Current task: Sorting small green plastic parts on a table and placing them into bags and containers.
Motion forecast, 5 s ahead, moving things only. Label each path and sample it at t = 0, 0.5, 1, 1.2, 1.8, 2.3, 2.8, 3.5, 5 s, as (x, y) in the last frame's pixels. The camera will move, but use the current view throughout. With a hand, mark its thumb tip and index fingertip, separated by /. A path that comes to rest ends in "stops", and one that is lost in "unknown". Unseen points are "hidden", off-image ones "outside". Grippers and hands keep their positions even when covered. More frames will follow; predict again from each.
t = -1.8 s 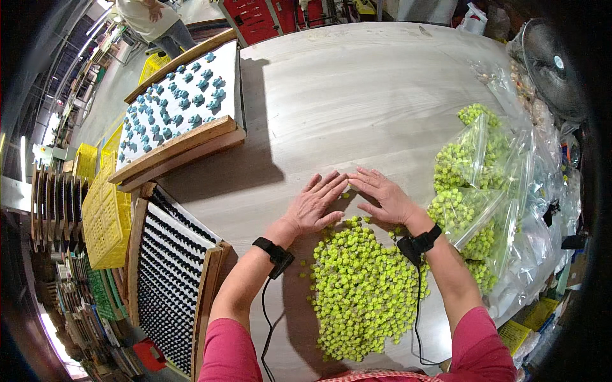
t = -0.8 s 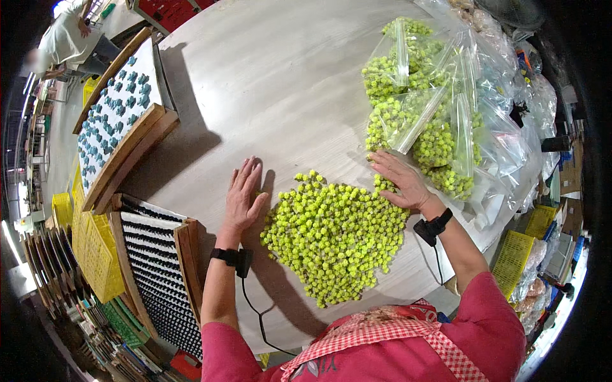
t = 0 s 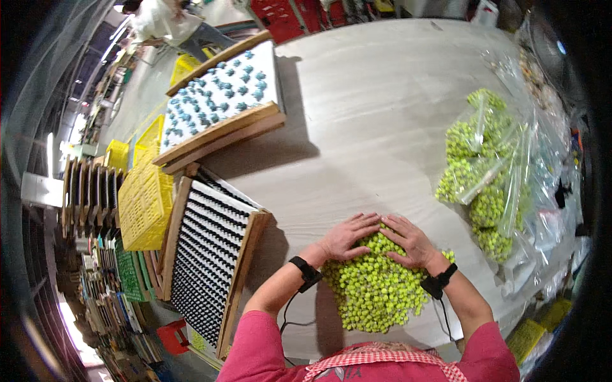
left hand: (369, 249)/(380, 226) (369, 252)/(374, 225) (291, 312)/(286, 302) (281, 314)/(290, 313) (281, 305)/(289, 308) (280, 305)/(289, 307) (280, 303)/(288, 306) (279, 302)/(288, 305) (273, 302)/(283, 307)
right hand: (390, 254)/(384, 229) (390, 251)/(383, 228) (437, 259)/(440, 240) (467, 265)/(459, 266) (461, 276)/(455, 286) (461, 276)/(454, 287) (460, 276)/(453, 287) (459, 275)/(451, 287) (457, 282)/(449, 291)

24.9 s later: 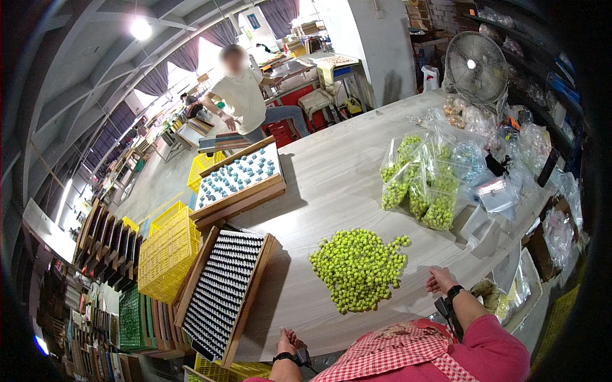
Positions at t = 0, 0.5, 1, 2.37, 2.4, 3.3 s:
left hand: (281, 328)/(289, 332) (287, 326)/(293, 331) (287, 318)/(287, 324) outside outside outside/(249, 351)
right hand: (431, 268)/(429, 281) (431, 270)/(427, 282) (440, 288)/(434, 296) (446, 338)/(438, 343) (446, 338)/(438, 343) (442, 333)/(435, 337)

